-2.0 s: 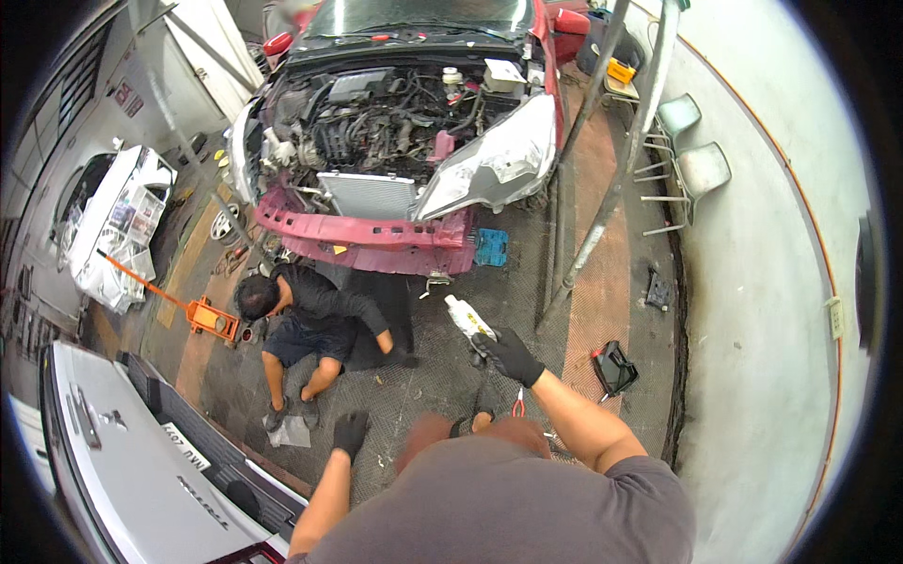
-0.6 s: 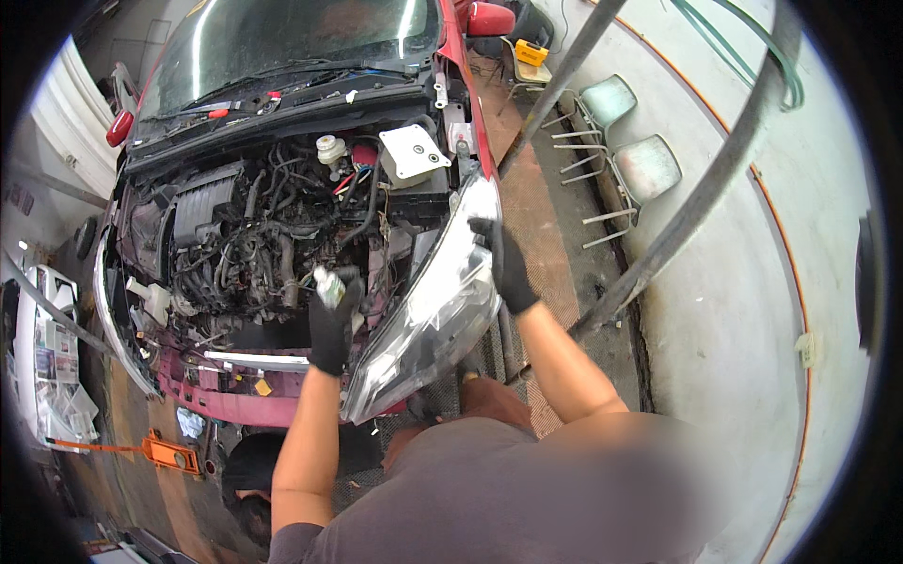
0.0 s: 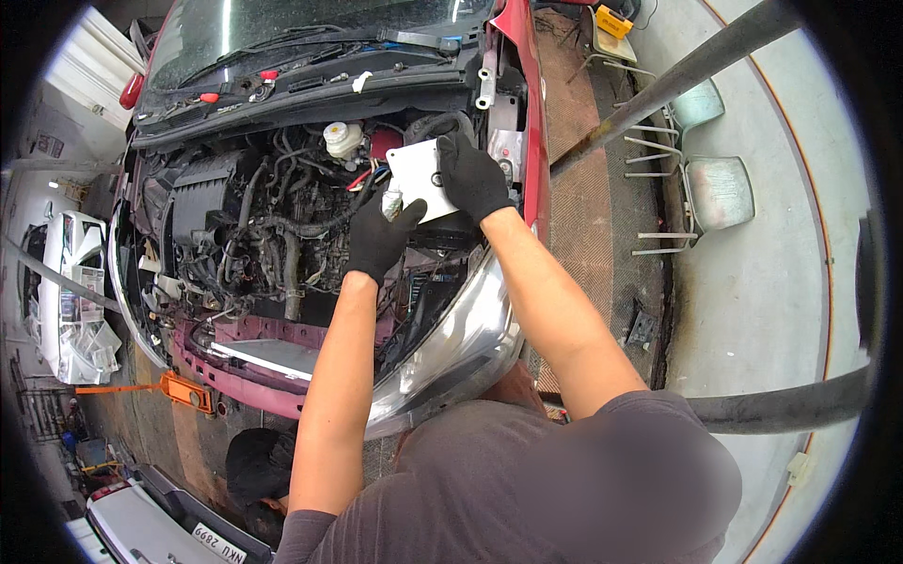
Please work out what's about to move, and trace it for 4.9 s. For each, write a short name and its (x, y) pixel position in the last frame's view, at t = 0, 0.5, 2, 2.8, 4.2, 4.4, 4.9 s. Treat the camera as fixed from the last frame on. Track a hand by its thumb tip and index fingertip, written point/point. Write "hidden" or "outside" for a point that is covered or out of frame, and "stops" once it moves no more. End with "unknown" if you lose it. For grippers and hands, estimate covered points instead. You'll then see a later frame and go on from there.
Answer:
white squeeze tube of grease: (391, 206) (399, 208) (389, 373) (352, 387) (381, 392) (385, 390) (388, 397)
left hand: (424, 205)/(408, 186) (425, 208)/(412, 194) (392, 387)/(387, 361) (335, 374)/(360, 363) (379, 405)/(389, 377) (386, 408)/(390, 383) (397, 418)/(389, 387)
right hand: (443, 143)/(452, 143) (425, 121)/(432, 119) (396, 361)/(394, 347) (412, 368)/(408, 351) (410, 401)/(391, 374) (408, 409)/(392, 380) (415, 408)/(395, 382)

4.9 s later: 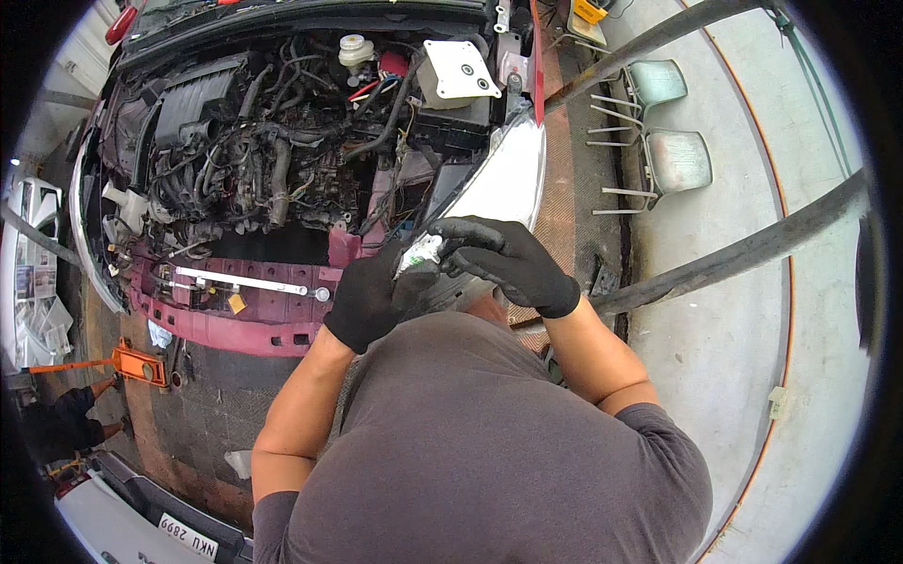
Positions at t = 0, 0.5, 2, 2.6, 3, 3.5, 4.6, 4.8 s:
white squeeze tube of grease: (419, 255) (420, 264) (366, 393) (353, 336) (367, 240) (403, 103) (416, 188) (359, 227)
left hand: (431, 280)/(419, 244) (425, 282)/(412, 263) (383, 404)/(376, 394) (372, 350)/(367, 338) (398, 242)/(379, 231) (440, 100)/(418, 102) (439, 186)/(428, 186) (387, 222)/(375, 220)
right hand: (458, 258)/(434, 229) (463, 266)/(443, 252) (534, 346)/(498, 345) (564, 264)/(541, 243) (510, 50)/(537, 33) (447, 37)/(466, 6) (486, 82)/(482, 61) (543, 66)/(495, 51)

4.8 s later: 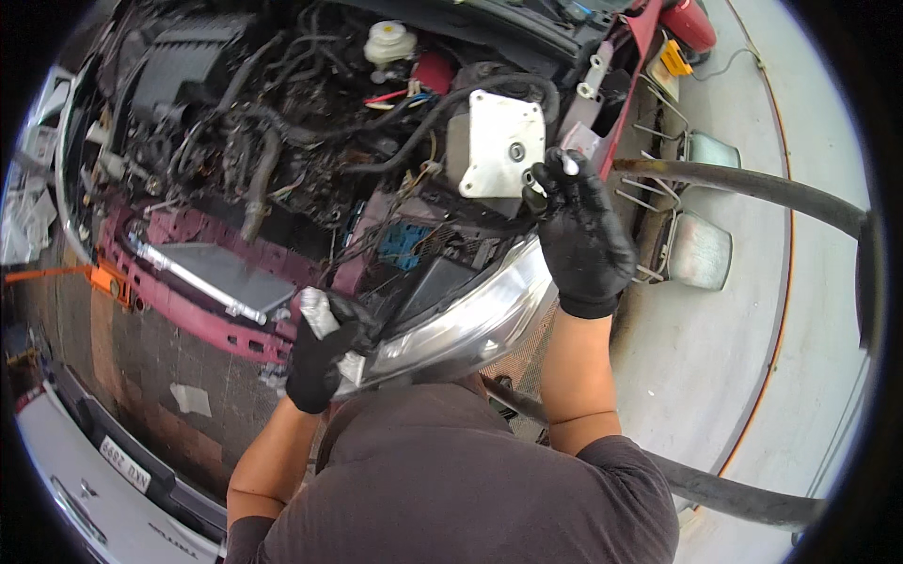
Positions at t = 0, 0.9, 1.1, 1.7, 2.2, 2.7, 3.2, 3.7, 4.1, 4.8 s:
white squeeze tube of grease: (323, 323) (199, 334) (203, 288) (220, 305) (221, 310) (218, 312) (219, 312) (221, 309) (222, 305) (220, 317)
left hand: (355, 327)/(343, 315) (201, 335)/(198, 323) (208, 290)/(201, 275) (219, 310)/(217, 296) (222, 310)/(218, 293) (220, 309)/(217, 295) (224, 311)/(217, 290) (223, 308)/(218, 290) (223, 310)/(221, 297) (217, 318)/(217, 306)
right hand: (622, 215)/(572, 153) (228, 263)/(219, 261) (286, 221)/(282, 222) (300, 210)/(304, 210) (290, 208)/(295, 208) (284, 204)/(291, 203) (279, 203)/(287, 202) (281, 206)/(290, 205) (282, 216)/(293, 215) (316, 352)/(312, 315)

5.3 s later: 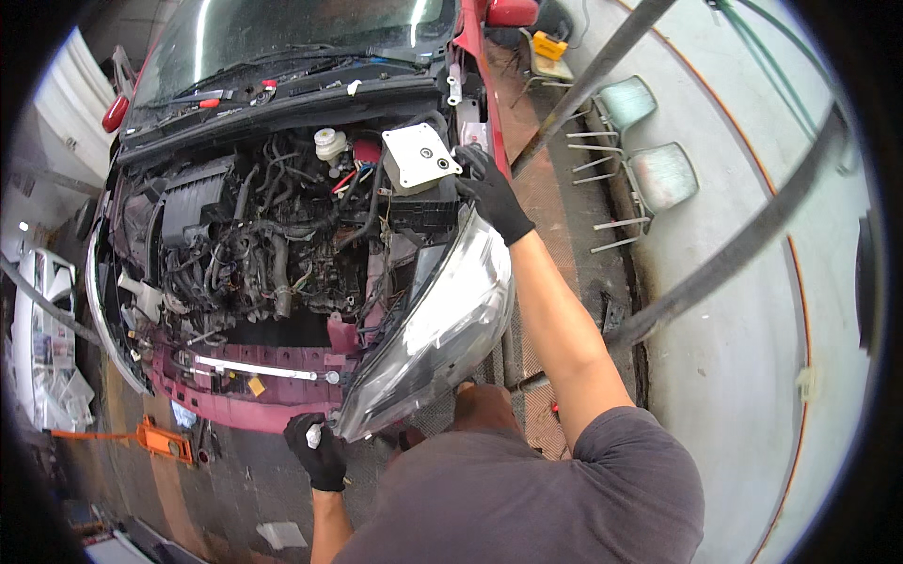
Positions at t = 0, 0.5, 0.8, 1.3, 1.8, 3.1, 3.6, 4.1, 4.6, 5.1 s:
white squeeze tube of grease: (313, 436) (329, 420) (329, 395) (369, 280) (407, 277) (392, 290) (391, 293) (387, 292) stops
left hand: (327, 428)/(320, 420) (347, 413)/(339, 402) (348, 388)/(339, 375) (389, 282)/(392, 263) (425, 279)/(427, 261) (411, 292)/(412, 277) (411, 295)/(411, 281) (406, 293)/(406, 280) stops
right hand: (457, 187)/(456, 155) (442, 190)/(439, 159) (472, 163)/(458, 146) (538, 146)/(488, 135) (468, 195)/(462, 163) (468, 182)/(460, 156) (461, 180)/(447, 158) (466, 183)/(454, 159) stops

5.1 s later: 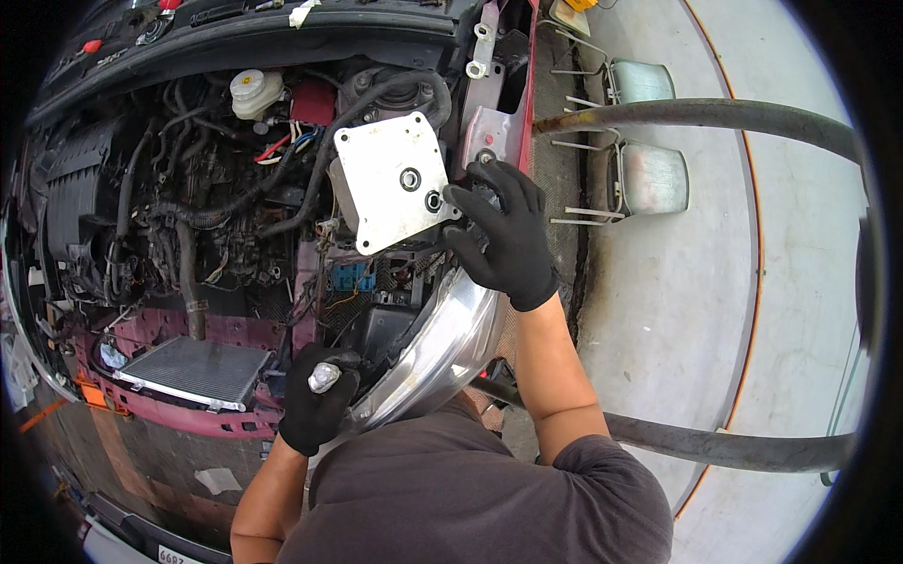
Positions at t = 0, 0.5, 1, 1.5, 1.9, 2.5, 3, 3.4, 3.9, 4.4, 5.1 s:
right hand: (458, 234)/(458, 192) (454, 231)/(460, 185) (442, 234)/(443, 184) (437, 262)/(436, 210) (452, 237)/(461, 184) (418, 261)/(435, 199) (518, 235)/(538, 151) (459, 271)/(468, 151) (467, 258)/(464, 143) (663, 289)/(576, 155) (437, 267)/(444, 206)

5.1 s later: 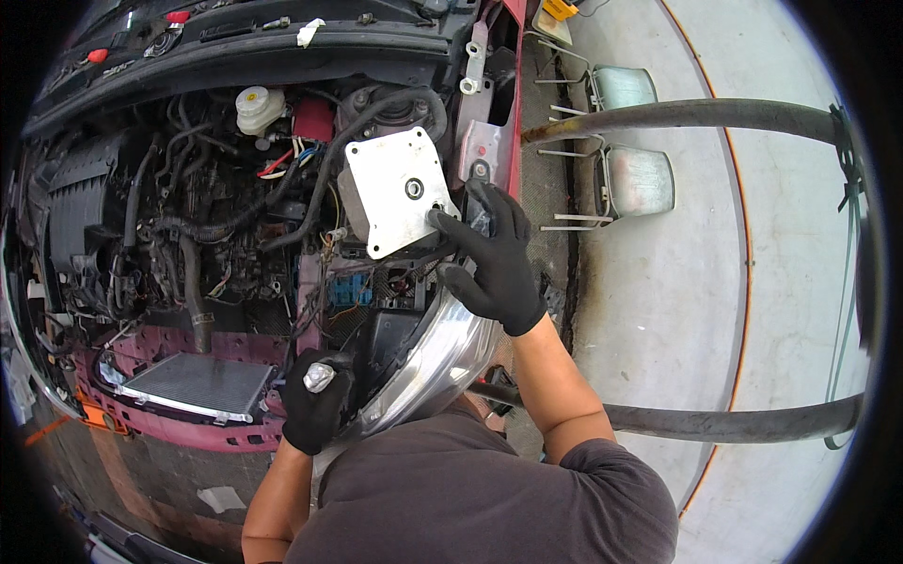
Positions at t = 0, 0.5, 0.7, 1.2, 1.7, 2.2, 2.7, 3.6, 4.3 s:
right hand: (440, 270)/(443, 213) (439, 271)/(445, 219) (448, 266)/(457, 217) (443, 251)/(451, 206) (464, 232)/(479, 188) (471, 217)/(468, 176) (446, 211)/(423, 175) (446, 236)/(433, 184) (432, 245)/(432, 203)

